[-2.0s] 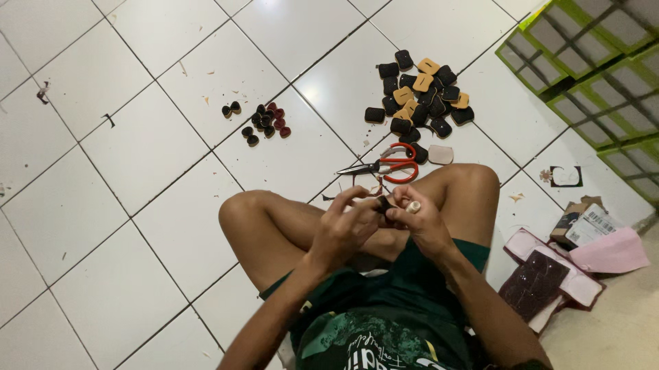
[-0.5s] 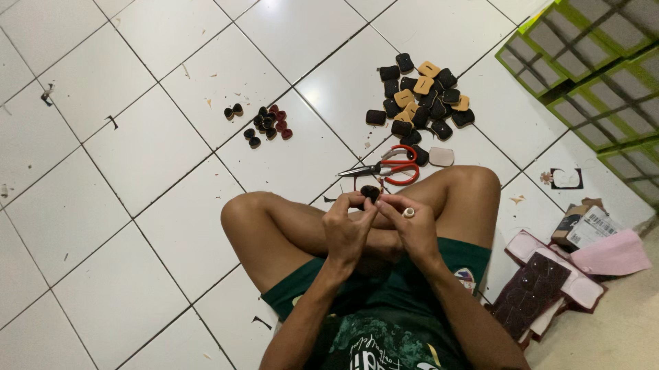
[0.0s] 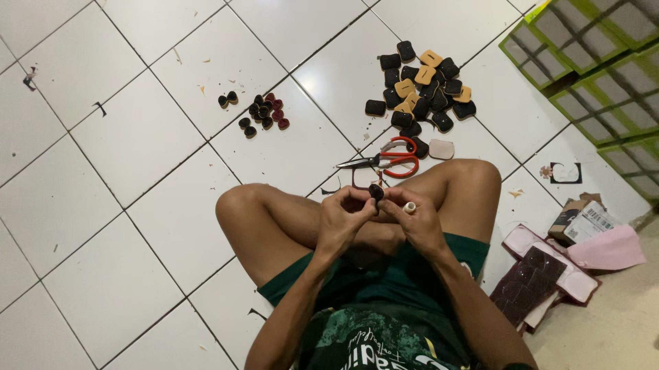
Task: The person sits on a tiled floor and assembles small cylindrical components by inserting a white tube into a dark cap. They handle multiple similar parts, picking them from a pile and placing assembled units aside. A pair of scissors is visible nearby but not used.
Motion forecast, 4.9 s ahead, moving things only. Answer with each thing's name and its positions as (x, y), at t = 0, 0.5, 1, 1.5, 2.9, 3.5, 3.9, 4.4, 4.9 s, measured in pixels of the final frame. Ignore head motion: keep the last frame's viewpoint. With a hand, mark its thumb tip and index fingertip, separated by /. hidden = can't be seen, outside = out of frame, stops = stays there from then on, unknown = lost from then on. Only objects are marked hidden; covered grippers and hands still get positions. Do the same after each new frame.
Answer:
black fabric bow: (375, 194) (378, 190) (371, 204) (378, 208) (383, 200) (394, 194) (419, 215) (393, 187) (387, 180)
white tube spool: (410, 208) (414, 205) (404, 217) (412, 222) (449, 178) (451, 185) (432, 200) (411, 218) (413, 203)
left hand: (374, 201)/(373, 199) (379, 206)/(376, 196) (375, 210)/(366, 199) (384, 221)/(380, 198) (378, 206)/(377, 199) (392, 202)/(390, 191) (416, 224)/(421, 214) (394, 193)/(390, 180) (382, 189)/(380, 182)
right hand: (384, 203)/(379, 196) (388, 201)/(384, 194) (382, 218)/(382, 185) (385, 215)/(388, 200) (436, 161)/(414, 174) (429, 172)/(417, 174) (456, 147)/(434, 169) (403, 211)/(400, 199) (390, 197)/(390, 191)

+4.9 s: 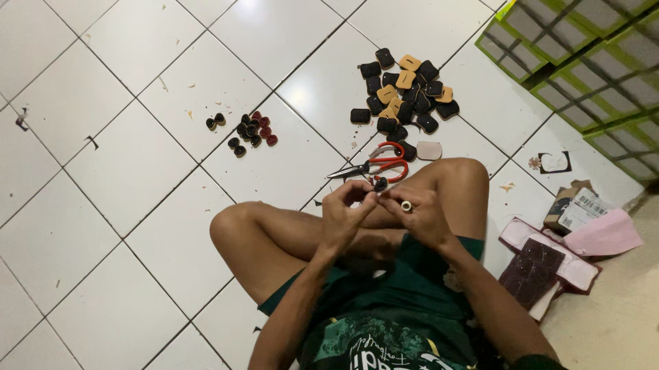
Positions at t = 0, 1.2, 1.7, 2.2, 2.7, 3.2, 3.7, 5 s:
black fabric bow: (378, 186) (391, 215) (366, 206) (352, 234) (355, 196) (364, 220) (353, 193) (326, 175)
white tube spool: (406, 207) (409, 203) (396, 229) (386, 224) (372, 222) (381, 219) (391, 216) (385, 194)
left hand: (374, 195)/(372, 189) (388, 221)/(384, 207) (366, 213)/(360, 201) (366, 234)/(365, 223) (358, 204)/(341, 172) (368, 227)/(371, 183) (356, 199)/(342, 171) (333, 186)/(318, 170)
right hand: (383, 202)/(382, 196) (392, 204)/(386, 194) (383, 229)/(375, 222) (366, 225)/(380, 227) (376, 225)/(376, 214) (375, 220)/(373, 210) (381, 218)/(374, 206) (360, 194)/(355, 182)

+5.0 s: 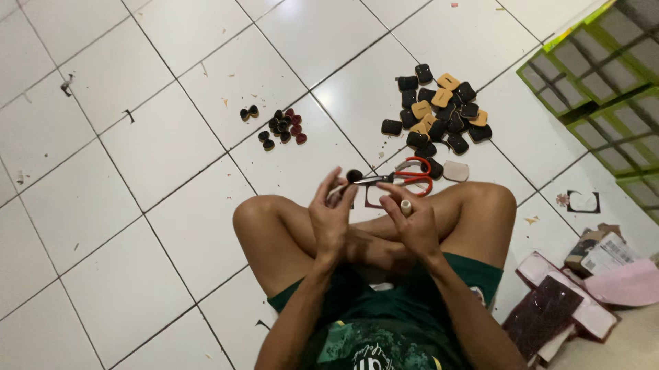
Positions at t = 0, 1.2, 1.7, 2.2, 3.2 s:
black fabric bow: (350, 180) (351, 192) (350, 193) (254, 115) (261, 124)
white tube spool: (406, 207) (378, 188) (379, 189) (392, 204) (407, 194)
left hand: (354, 191)/(342, 174) (351, 194)/(349, 189) (352, 196)/(346, 181) (260, 103)/(255, 108) (397, 139)/(393, 125)
right hand: (381, 203)/(377, 190) (360, 186)/(356, 179) (358, 187)/(355, 179) (371, 201)/(367, 198) (393, 178)/(386, 177)

